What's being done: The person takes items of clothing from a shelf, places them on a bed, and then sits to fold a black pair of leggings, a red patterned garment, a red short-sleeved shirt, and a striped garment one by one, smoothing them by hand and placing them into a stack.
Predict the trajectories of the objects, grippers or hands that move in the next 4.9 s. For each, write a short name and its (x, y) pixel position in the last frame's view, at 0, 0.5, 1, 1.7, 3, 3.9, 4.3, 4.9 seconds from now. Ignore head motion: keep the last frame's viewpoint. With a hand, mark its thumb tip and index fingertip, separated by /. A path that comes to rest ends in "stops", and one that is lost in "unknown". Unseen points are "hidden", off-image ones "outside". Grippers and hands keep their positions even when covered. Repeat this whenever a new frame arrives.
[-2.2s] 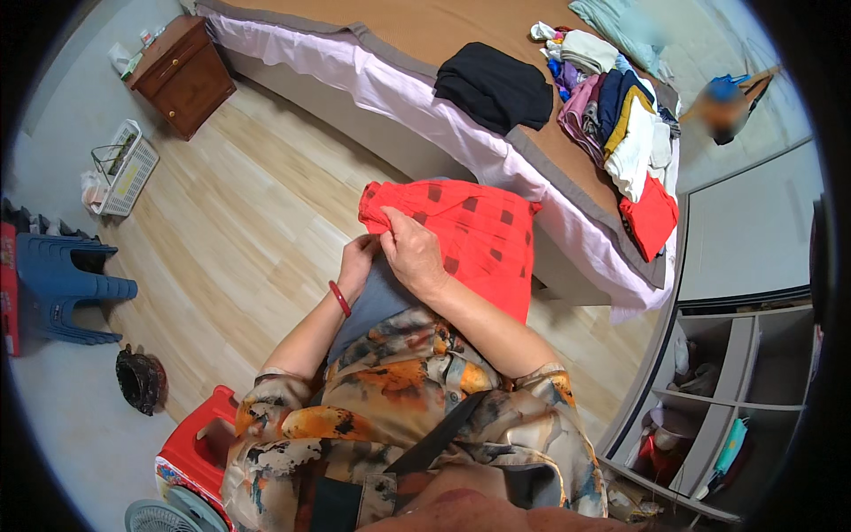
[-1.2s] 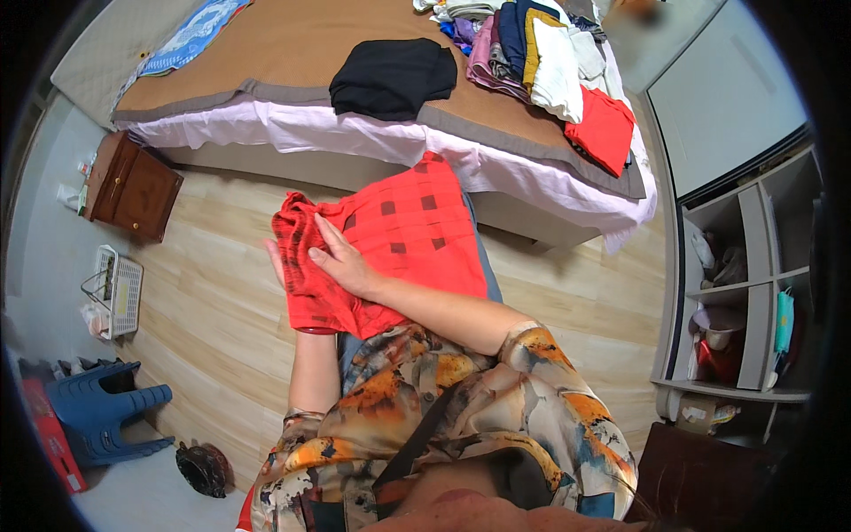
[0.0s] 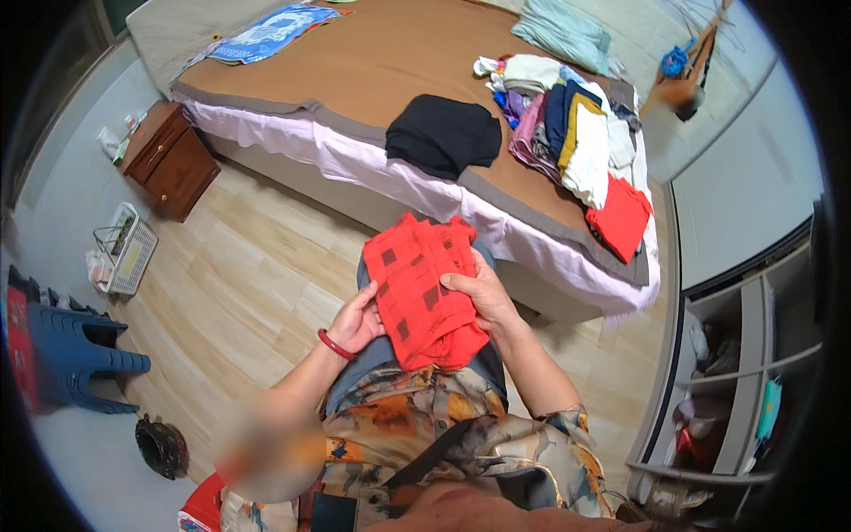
red patterned garment: (423, 290) (402, 292) (340, 83) (353, 105) (348, 99) stops
red short-sleeved shirt: (620, 217) (620, 217) (620, 217) (620, 217) (620, 217) (657, 185) (433, 293) (422, 281)
left hand: (375, 284)/(396, 281) (369, 302)/(392, 288) (316, 77)/(327, 64) (335, 102)/(319, 93) (404, 352)/(407, 348) (421, 312)/(419, 310) (395, 247)/(431, 240) (363, 249)/(395, 239)
right hand: (443, 280)/(448, 249) (433, 263)/(424, 250) (391, 81)/(388, 77) (418, 299)/(418, 297) (445, 312)/(441, 298) (667, 187)/(666, 175) (480, 355)/(476, 345) (493, 282)/(497, 274)

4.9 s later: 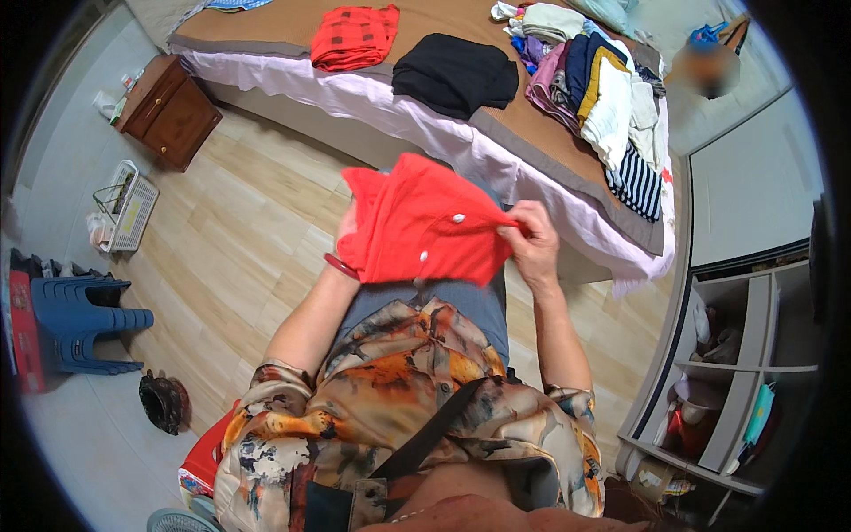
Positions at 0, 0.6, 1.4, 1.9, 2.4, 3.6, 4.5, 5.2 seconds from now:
red short-sleeved shirt: (425, 223) (400, 257) (404, 259) (411, 257) (408, 179) (427, 90) (451, 92) (451, 114)
left hand: (364, 187)/(399, 178) (307, 206)/(330, 203) (371, 234)/(383, 214) (387, 242)/(374, 230) (291, 78)/(285, 80) outside outside outside
right hand: (503, 230)/(507, 222) (495, 274)/(493, 269) (440, 257)/(434, 249) (455, 241)/(447, 240) (571, 147)/(563, 145) (616, 147)/(620, 126) (682, 57)/(671, 51) (690, 44)/(669, 42)

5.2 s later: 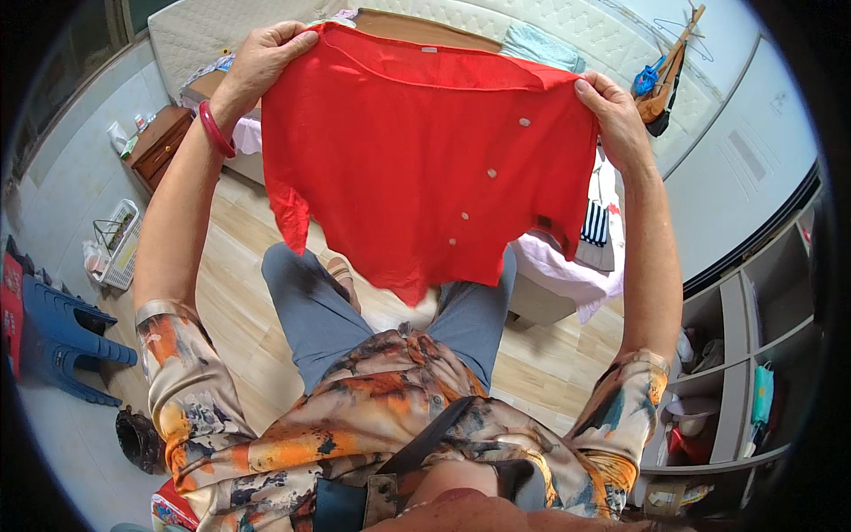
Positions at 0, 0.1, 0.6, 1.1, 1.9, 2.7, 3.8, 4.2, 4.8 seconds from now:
red short-sleeved shirt: (423, 160) (423, 153) (414, 177) (414, 225) (416, 233) (401, 275) (417, 282) (415, 267) (417, 229)
left hand: (315, 34)/(322, 42) (319, 34)/(325, 43) (306, 74)/(306, 82) (334, 100)/(347, 110) (415, 142)/(413, 152) (407, 238)/(422, 176) (423, 255)/(415, 226) (411, 220)/(419, 217) (396, 144)/(403, 142)
right hand: (580, 81)/(567, 85) (582, 85)/(569, 88) (575, 166)/(574, 165) (535, 114)/(523, 116) (426, 149)/(422, 151) (426, 242)/(417, 233) (437, 246)/(433, 234) (447, 232)/(449, 222) (482, 239)/(477, 233)

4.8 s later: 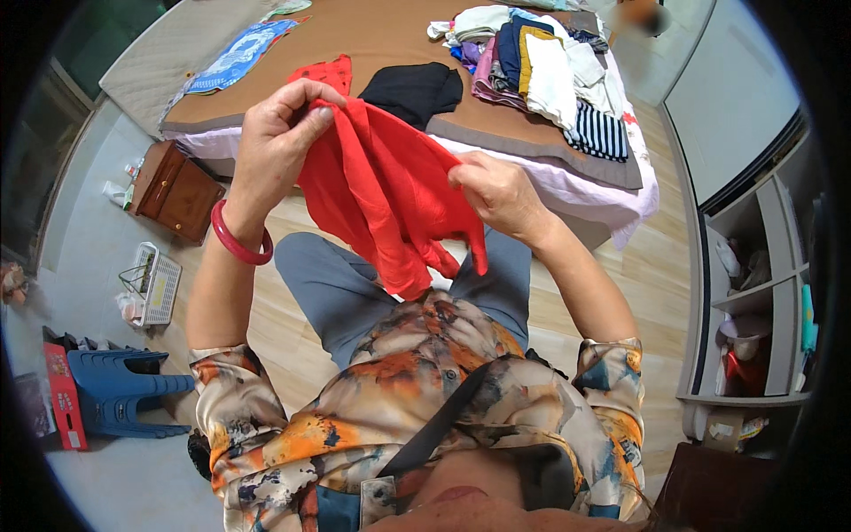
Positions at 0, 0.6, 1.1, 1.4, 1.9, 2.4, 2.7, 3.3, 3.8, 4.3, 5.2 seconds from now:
red short-sleeved shirt: (386, 193) (354, 170) (356, 185) (354, 177) (367, 90) (465, 49) (557, 90) (407, 168) (403, 249) (393, 238) (403, 241)
left hand: (329, 113)/(337, 108) (313, 75)/(318, 67) (323, 98)/(328, 91) (275, 94)/(280, 88) (202, 25)/(210, 19) outside outside (320, 89)/(327, 86) (303, 247)/(303, 230) (347, 315)/(353, 297) (346, 267)/(355, 273)
right hand: (470, 183)/(461, 178) (435, 224)/(428, 216) (405, 194)/(411, 182) (472, 170)/(469, 164) (493, 38)/(491, 32) outside (727, 76)/(728, 46) (440, 245)/(434, 209) (336, 339)/(326, 328) (333, 291)/(333, 284) (408, 259)/(414, 244)

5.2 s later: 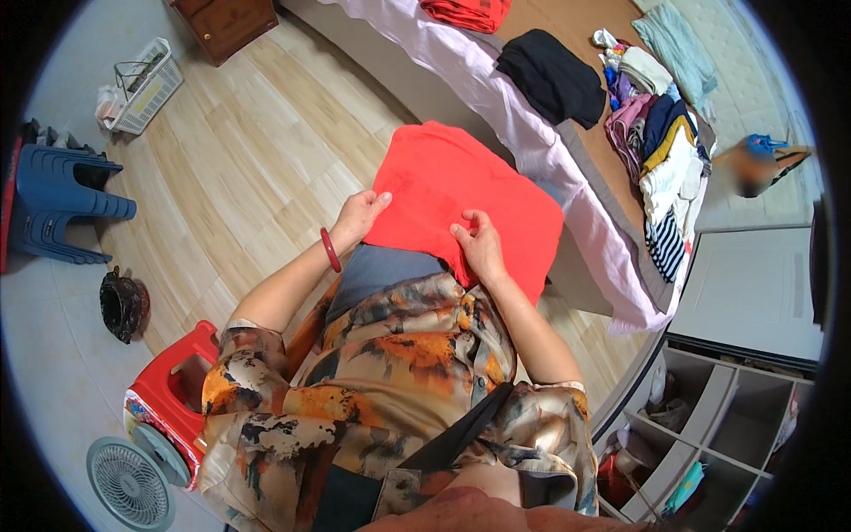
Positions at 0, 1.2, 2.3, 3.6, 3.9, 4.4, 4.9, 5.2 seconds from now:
red short-sleeved shirt: (463, 206) (448, 204) (492, 226) (444, 196) (444, 201) (443, 192) (446, 202) (450, 206)
left hand: (388, 193)/(392, 203) (391, 187)/(400, 184) (493, 182)/(488, 158) (343, 131)/(359, 119) (394, 135)/(399, 120) (456, 210)/(462, 180) (418, 215)/(405, 188) (402, 217)/(403, 215)
right hand: (456, 227)/(467, 215) (334, 222)/(335, 193) (520, 233)/(510, 217) (368, 185)/(387, 153) (377, 210)/(373, 182) (475, 238)/(467, 229) (457, 230)/(445, 219) (470, 225)/(454, 217)

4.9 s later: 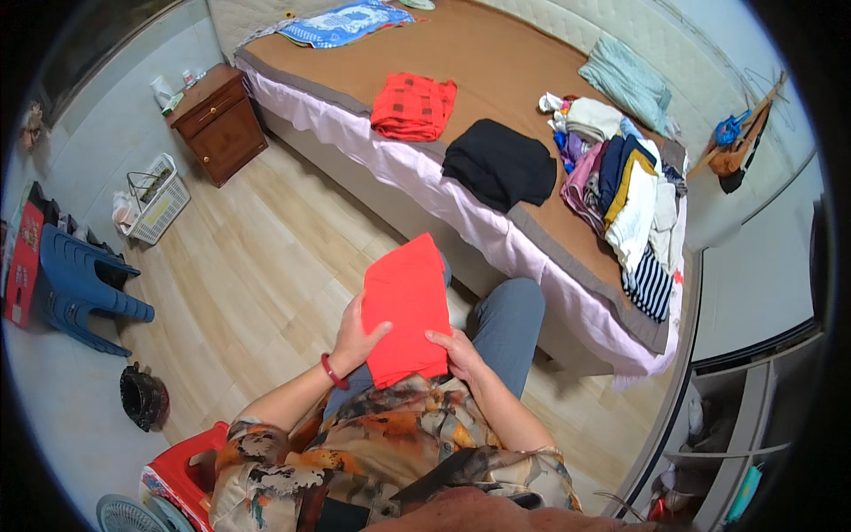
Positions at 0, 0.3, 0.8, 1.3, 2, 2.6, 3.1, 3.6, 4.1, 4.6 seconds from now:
red short-sleeved shirt: (406, 310) (406, 313) (397, 210) (417, 77) (418, 110) (413, 105) stops
black and white striped garment: (648, 286) (648, 286) (648, 286) (648, 286) (648, 286) (648, 286) (648, 286) (653, 283) (560, 307) (471, 350)
left hand: (390, 323)/(379, 300) (376, 327)/(380, 324) (366, 180)/(381, 181) (387, 87)/(382, 83) (423, 122)/(407, 106) (431, 294)/(440, 283) (436, 355)/(442, 341) (441, 344)/(446, 329) (486, 313)/(487, 312) (465, 291)/(479, 296)
right hand: (429, 331)/(421, 322) (434, 325)/(422, 320) (444, 195)/(424, 197) (437, 107)/(435, 112) (428, 318)/(427, 313) (415, 287)/(419, 275) (399, 350)/(392, 322) (633, 295)/(640, 287) (518, 339)/(513, 333) (444, 394)/(431, 385)

